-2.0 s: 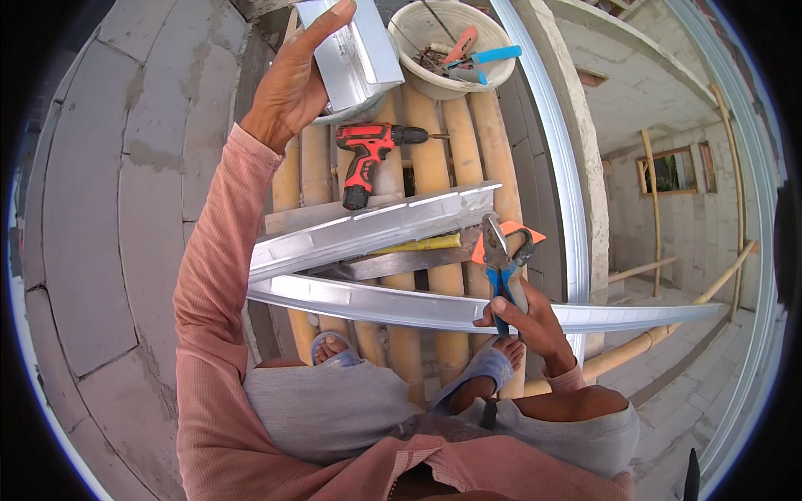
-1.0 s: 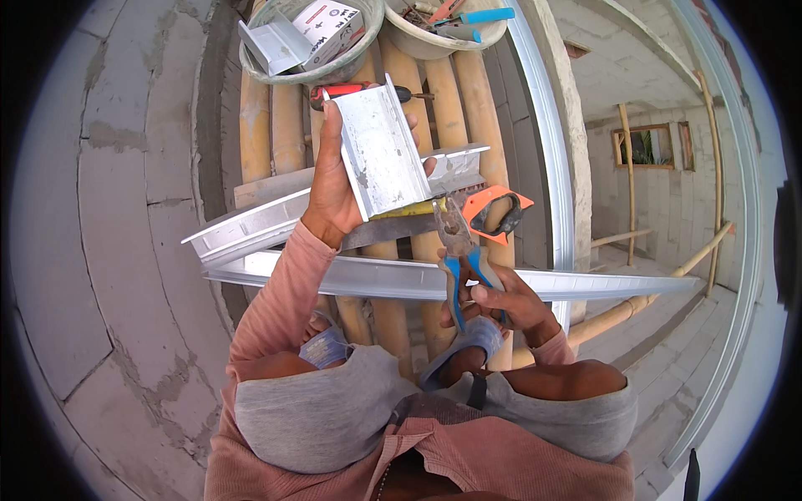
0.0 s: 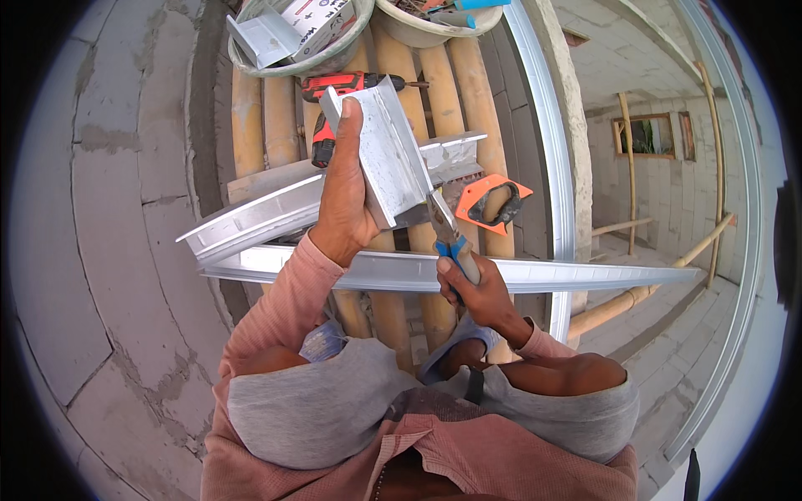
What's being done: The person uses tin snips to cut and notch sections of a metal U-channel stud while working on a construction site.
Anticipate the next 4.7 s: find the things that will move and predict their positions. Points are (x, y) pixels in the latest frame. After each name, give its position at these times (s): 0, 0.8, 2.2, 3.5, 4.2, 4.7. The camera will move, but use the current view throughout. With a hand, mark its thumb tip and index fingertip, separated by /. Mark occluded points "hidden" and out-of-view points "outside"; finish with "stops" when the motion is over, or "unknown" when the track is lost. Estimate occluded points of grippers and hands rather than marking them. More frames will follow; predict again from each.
blue-handled pliers: (451, 240) (448, 242) (479, 263) (467, 291) (458, 280) (470, 265)
short metal channel piece: (382, 153) (377, 152) (366, 262) (359, 288) (360, 285) (391, 199)
left hand: (335, 103)/(390, 107) (322, 110)/(388, 108) (382, 208)/(413, 263) (408, 256)/(391, 270) (407, 252)/(396, 267) (383, 139)/(406, 172)
right hand: (440, 262)/(443, 279) (444, 270)/(432, 265) (483, 284)/(471, 247) (478, 312)/(480, 299) (468, 303)/(465, 280) (471, 291)/(466, 284)

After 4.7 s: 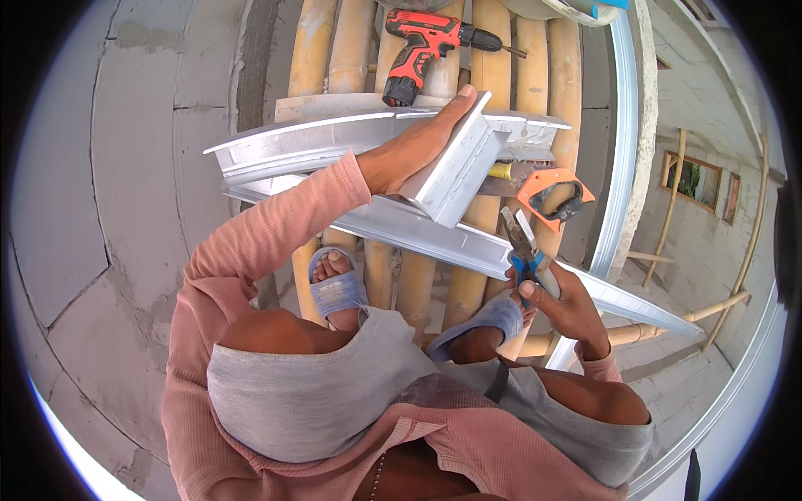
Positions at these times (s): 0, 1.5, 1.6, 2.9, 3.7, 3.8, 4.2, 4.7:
blue-handled pliers: (526, 257) (484, 265) (483, 265) (517, 264) (527, 268) (530, 269) (595, 265) (593, 247)
short metal channel piece: (456, 160) outside outside outside stops
medium-length metal channel stud: (373, 134) (373, 134) (373, 134) (373, 134) (448, 133) (447, 132) (488, 137) (442, 203)
left hand: (476, 95)/(484, 138) outside outside (417, 66)/(411, 45) (429, 169)/(477, 102) (425, 165)/(475, 100) (470, 151)/(474, 126) (432, 175)/(428, 207)
right hand: (522, 285)/(515, 274) (490, 289)/(479, 276) (491, 289)/(481, 276) (515, 284)/(500, 275) (524, 286)/(509, 271) (527, 287)/(512, 273) (584, 283)/(607, 253) (592, 271)/(610, 231)

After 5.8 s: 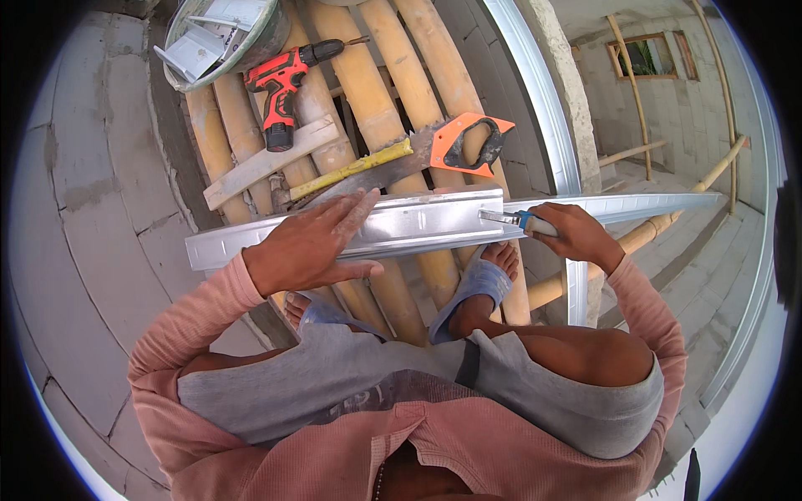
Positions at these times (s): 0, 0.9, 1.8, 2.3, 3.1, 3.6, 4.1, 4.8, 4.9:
blue-handled pliers: (518, 219) (522, 211) (531, 195) (514, 201) (525, 75) (501, 88) (505, 93) (513, 93) (515, 93)
medium-length metal channel stud: (357, 228) (326, 227) (332, 221) (331, 226) (357, 130) (357, 135) (357, 133) (343, 141) (342, 143)
left hand: (376, 274)/(366, 192) (440, 244)/(410, 167) (445, 224)/(425, 166) (264, 278)/(239, 213) (252, 238)/(231, 179) (246, 241)/(228, 182) (244, 237)/(231, 174) (244, 252)/(230, 183) (246, 250)/(233, 182)
right hand: (534, 235)/(532, 214) (541, 225)/(544, 209) (550, 213)/(547, 195) (535, 217)/(525, 191) (533, 92)/(542, 84) (519, 101)/(503, 84) (518, 104)/(520, 95) (537, 100)/(536, 90) (538, 98)/(538, 86)

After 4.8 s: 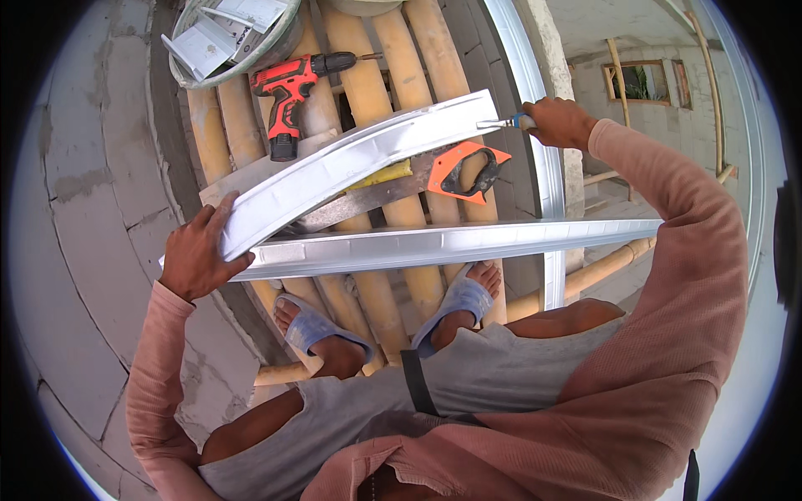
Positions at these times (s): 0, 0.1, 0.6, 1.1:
blue-handled pliers: (511, 123) (514, 123) (492, 162) (460, 211)
medium-length metal channel stud: (348, 162) (347, 162) (321, 237) (294, 297)
left hand: (241, 261)/(231, 190) (242, 258)/(232, 189) (230, 335)/(212, 284) (234, 374)/(204, 336)
right hand: (534, 132)/(534, 121) (536, 130)/(536, 118) (507, 178)/(501, 159) (471, 228)/(463, 206)

